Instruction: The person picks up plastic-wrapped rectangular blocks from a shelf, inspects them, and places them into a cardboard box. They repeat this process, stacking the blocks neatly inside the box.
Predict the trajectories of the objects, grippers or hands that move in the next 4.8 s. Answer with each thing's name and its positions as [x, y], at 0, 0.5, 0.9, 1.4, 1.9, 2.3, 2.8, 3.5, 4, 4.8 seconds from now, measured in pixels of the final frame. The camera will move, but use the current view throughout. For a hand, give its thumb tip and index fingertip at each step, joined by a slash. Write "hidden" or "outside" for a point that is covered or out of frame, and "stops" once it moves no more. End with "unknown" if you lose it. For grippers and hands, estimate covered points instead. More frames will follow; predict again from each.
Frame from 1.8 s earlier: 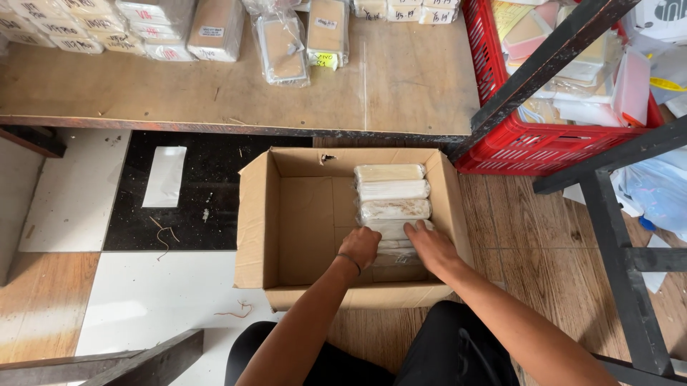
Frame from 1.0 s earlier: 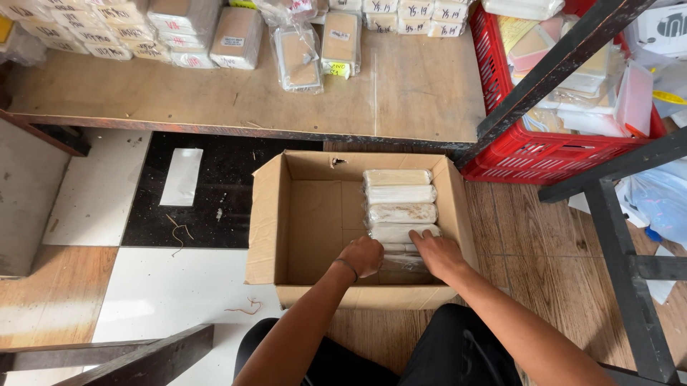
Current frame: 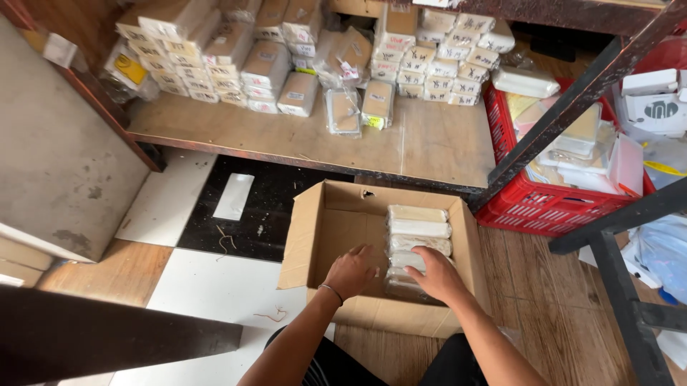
wrapped tan block with yellow sticker: [377, 103] [377, 103] [377, 103] [377, 103] [377, 103] [377, 103] [377, 103] [378, 98] [378, 101] [385, 132]
left hand: [374, 271]/[373, 249] [360, 252]/[349, 215] [361, 226]/[347, 186] [378, 200]/[365, 163] [388, 155]/[378, 124] [387, 130]/[379, 104] [384, 108]/[374, 85] [381, 104]/[366, 83] [384, 108]/[369, 89] [390, 143]/[378, 121]
right hand: [408, 269]/[413, 250] [390, 252]/[399, 224] [395, 230]/[405, 197] [401, 201]/[410, 173] [398, 159]/[407, 135] [390, 131]/[400, 113] [386, 108]/[394, 93] [384, 108]/[388, 94] [388, 114]/[386, 98] [400, 138]/[397, 121]

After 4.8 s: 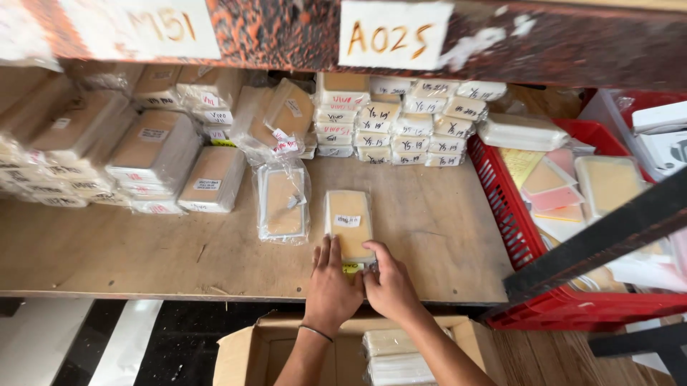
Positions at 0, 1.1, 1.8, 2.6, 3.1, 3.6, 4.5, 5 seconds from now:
wrapped tan block with yellow sticker: [349, 227] outside outside outside outside outside outside outside
left hand: [357, 275]/[334, 240] outside outside unknown
right hand: [372, 273]/[365, 245] outside outside outside unknown

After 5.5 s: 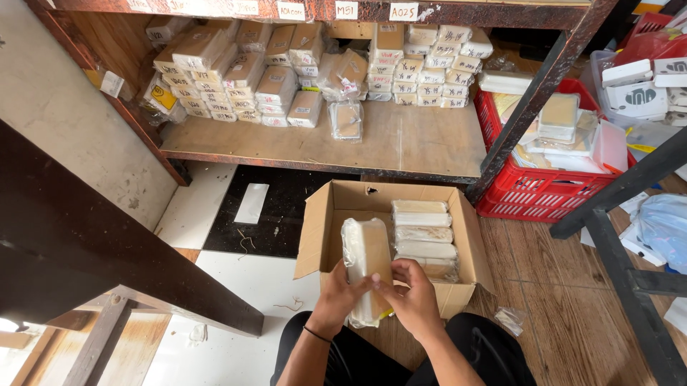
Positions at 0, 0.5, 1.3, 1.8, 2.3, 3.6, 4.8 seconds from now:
wrapped tan block with yellow sticker: [367, 270] [371, 274] [385, 260] [399, 228] [410, 234] [405, 250] [412, 259]
left hand: [376, 278]/[366, 267] [362, 282]/[366, 267] [378, 269]/[379, 249] [398, 242]/[394, 230] [405, 243]/[393, 230] [382, 253]/[385, 243] [386, 261]/[391, 248]
right hand: [374, 284]/[387, 268] [394, 273]/[394, 260] [405, 266]/[406, 244] [412, 234]/[417, 210] [421, 242]/[420, 219] [419, 245]/[420, 244] [427, 246]/[424, 253]

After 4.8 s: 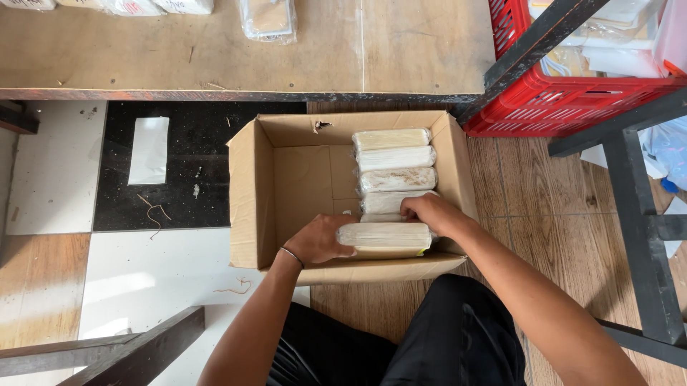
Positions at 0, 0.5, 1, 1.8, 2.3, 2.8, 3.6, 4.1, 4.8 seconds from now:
wrapped tan block with yellow sticker: [384, 238] [392, 238] [392, 242] [396, 246] stops
left hand: [349, 254]/[355, 228] [359, 256]/[365, 229] [380, 250]/[380, 231] [381, 247]/[386, 239] [376, 244]/[375, 241] [377, 243]/[376, 240] [364, 240]/[361, 240] [364, 237]/[364, 241] [359, 242]/[358, 245]
right hand: [404, 212]/[400, 219] [395, 218]/[398, 215] [406, 252]/[398, 237] [401, 248]/[397, 237] [418, 244]/[413, 233] [419, 239]/[418, 229] [422, 228]/[415, 228] [422, 227]/[416, 231] [420, 234]/[413, 231]

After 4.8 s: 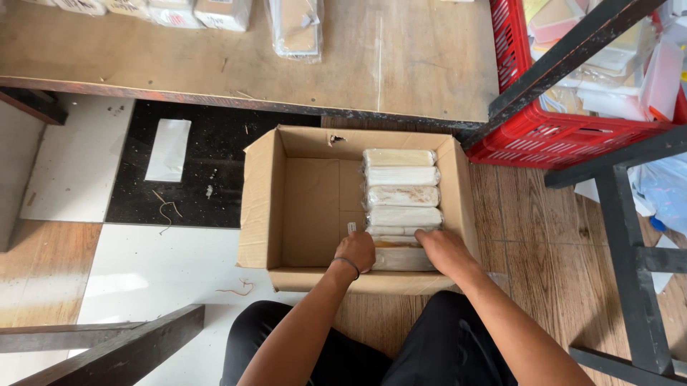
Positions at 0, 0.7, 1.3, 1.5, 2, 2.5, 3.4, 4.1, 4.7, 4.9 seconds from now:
left hand: [365, 249]/[363, 252] [321, 251]/[309, 218] [322, 235]/[290, 190] [324, 227]/[290, 180] [347, 162]/[318, 111] outside outside outside outside outside
right hand: [424, 245]/[417, 242] [351, 262]/[357, 235] [365, 233]/[383, 196] [376, 227]/[395, 187] [392, 164]/[414, 123] outside outside outside outside outside

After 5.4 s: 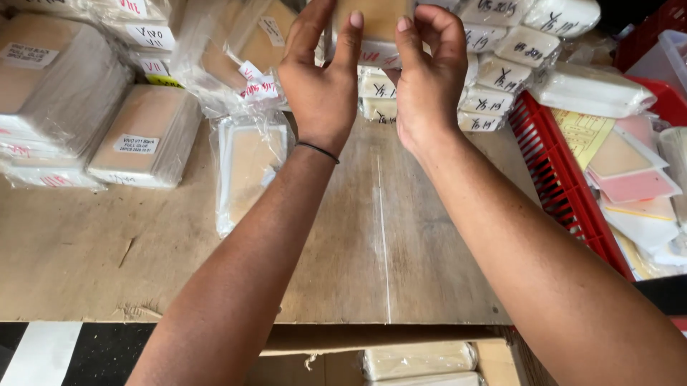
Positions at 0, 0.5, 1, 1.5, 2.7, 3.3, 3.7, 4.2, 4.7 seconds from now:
wrapped tan block with white label and red writing: [375, 24] [396, 156] hidden hidden hidden hidden hidden hidden hidden
left hand: [357, 22]/outside [375, 143]/[350, 106] unknown
right hand: [403, 28]/[413, 13] [426, 141]/[447, 123] outside unknown

